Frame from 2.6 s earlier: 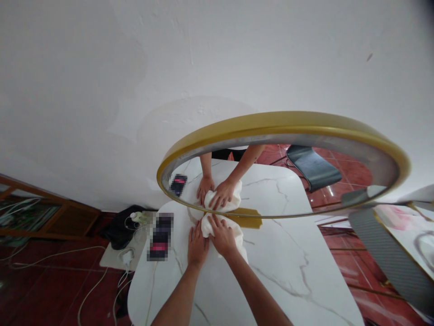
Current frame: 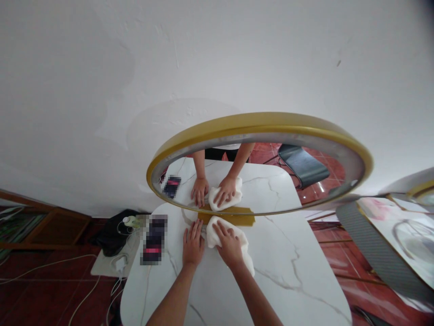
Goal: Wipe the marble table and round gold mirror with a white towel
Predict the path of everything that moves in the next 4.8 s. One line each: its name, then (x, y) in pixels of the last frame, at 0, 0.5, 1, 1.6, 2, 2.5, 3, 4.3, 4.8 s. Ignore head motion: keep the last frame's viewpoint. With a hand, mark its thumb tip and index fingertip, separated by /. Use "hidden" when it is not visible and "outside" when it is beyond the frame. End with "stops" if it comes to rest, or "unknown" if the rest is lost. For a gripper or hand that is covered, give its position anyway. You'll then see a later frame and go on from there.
white towel: (229, 238) (252, 240) (250, 240) (229, 240) (254, 247) (265, 252) (232, 245) (224, 243) (270, 251)
right hand: (223, 245)/(215, 224) (245, 245)/(240, 223) (246, 246)/(240, 224) (223, 248)/(214, 226) (251, 256)/(241, 232) (257, 253)/(254, 234) (225, 252)/(219, 230) (218, 250)/(208, 230) (263, 255)/(256, 231)

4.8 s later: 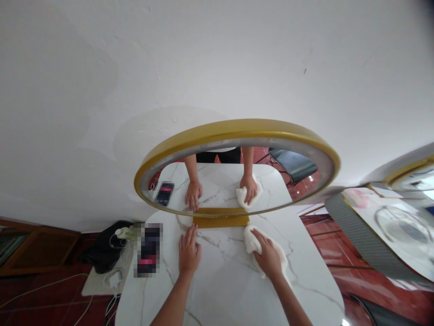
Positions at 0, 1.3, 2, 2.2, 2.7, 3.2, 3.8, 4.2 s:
white towel: (265, 249) (258, 246) (259, 249) (260, 247) (259, 246) (254, 250) (237, 249) (256, 250)
left hand: (194, 243)/(197, 226) (218, 243)/(227, 228) stops
right hand: (259, 253)/(251, 230) (256, 238)/(255, 228) (257, 242)/(254, 229) (258, 236)/(256, 225) (255, 236)/(255, 225) (249, 247)/(246, 229) (233, 250)/(226, 229) (250, 247)/(248, 228)

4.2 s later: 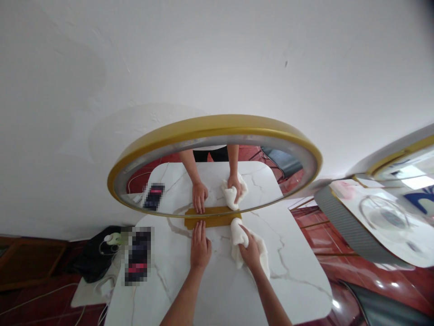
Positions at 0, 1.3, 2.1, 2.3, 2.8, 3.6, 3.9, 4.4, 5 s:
white towel: (248, 247) (223, 248) (209, 245) (208, 238) (213, 238) (200, 243) (191, 254) (192, 250) (189, 247)
left hand: (205, 239)/(204, 222) (185, 241)/(184, 226) (184, 242)/(182, 227) (184, 241)/(180, 227) (181, 242)/(180, 227) (177, 243)/(177, 230) (181, 240)/(183, 225) (201, 238)/(194, 224) (194, 232)/(194, 219)
right hand: (242, 245)/(240, 226) (216, 251)/(209, 231) (204, 253)/(191, 233) (197, 241)/(185, 230) (196, 241)/(185, 234) (186, 244)/(191, 222) (199, 242)/(197, 228) (216, 241)/(215, 225) (215, 242)/(212, 226)

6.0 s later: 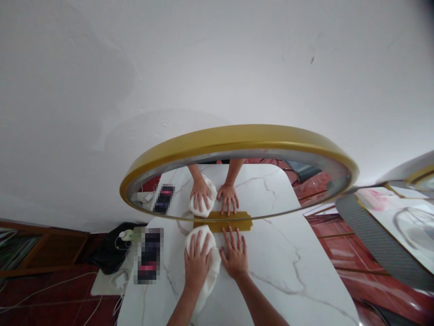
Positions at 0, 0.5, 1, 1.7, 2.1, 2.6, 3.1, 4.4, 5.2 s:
white towel: (202, 261) (200, 253) (207, 258) (205, 256) (201, 257) (202, 256) (200, 254) (222, 261) (249, 255)
left hand: (208, 249)/(210, 235) (204, 239)/(207, 225) (215, 252)/(222, 240) (211, 250)/(220, 238) (206, 246)/(212, 233) (207, 248)/(214, 235) (204, 244)/(211, 231) (218, 248)/(216, 231) (208, 245)/(212, 230)

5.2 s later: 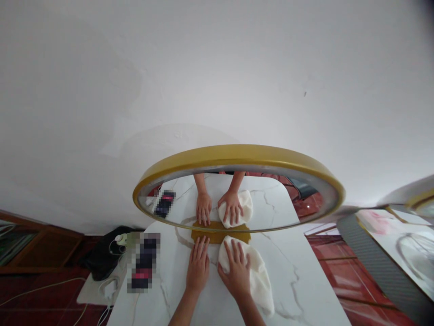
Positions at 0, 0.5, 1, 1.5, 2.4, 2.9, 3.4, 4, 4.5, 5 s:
white towel: (245, 270) (239, 262) (240, 262) (258, 264) (266, 265) (265, 266) (259, 272) (250, 267) (245, 266) (249, 267)
right hand: (223, 263)/(226, 243) (221, 264)/(219, 242) (221, 265)/(218, 242) (241, 264)/(237, 244) (251, 244)/(253, 234) (251, 245)/(253, 235) (236, 259)/(240, 243) (229, 261)/(228, 243) (224, 261)/(224, 243) (228, 259)/(229, 242)

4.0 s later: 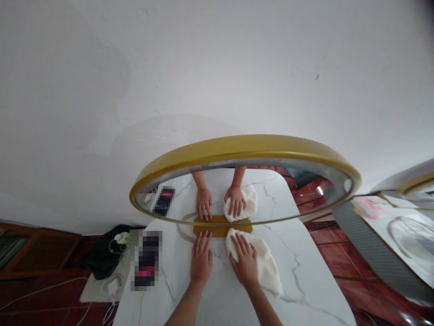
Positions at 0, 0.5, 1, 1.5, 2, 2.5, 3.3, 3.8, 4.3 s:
white towel: (253, 258) (248, 258) (252, 259) (233, 251) (231, 249) (229, 250) (251, 278) (249, 271) hidden
left hand: (206, 250)/(211, 234) (206, 250)/(211, 233) (206, 250)/(210, 234) (202, 249)/(196, 233) (202, 249)/(197, 233) (202, 249)/(198, 233) (193, 250)/(191, 234) (181, 258)/(181, 243) (167, 225)/(149, 193)
right hand: (232, 254)/(230, 237) (227, 254)/(226, 237) (231, 252)/(232, 235) (214, 255)/(211, 237) (211, 253)/(207, 236) (210, 250)/(207, 234) (232, 281)/(227, 261) (233, 284)/(230, 260) unknown

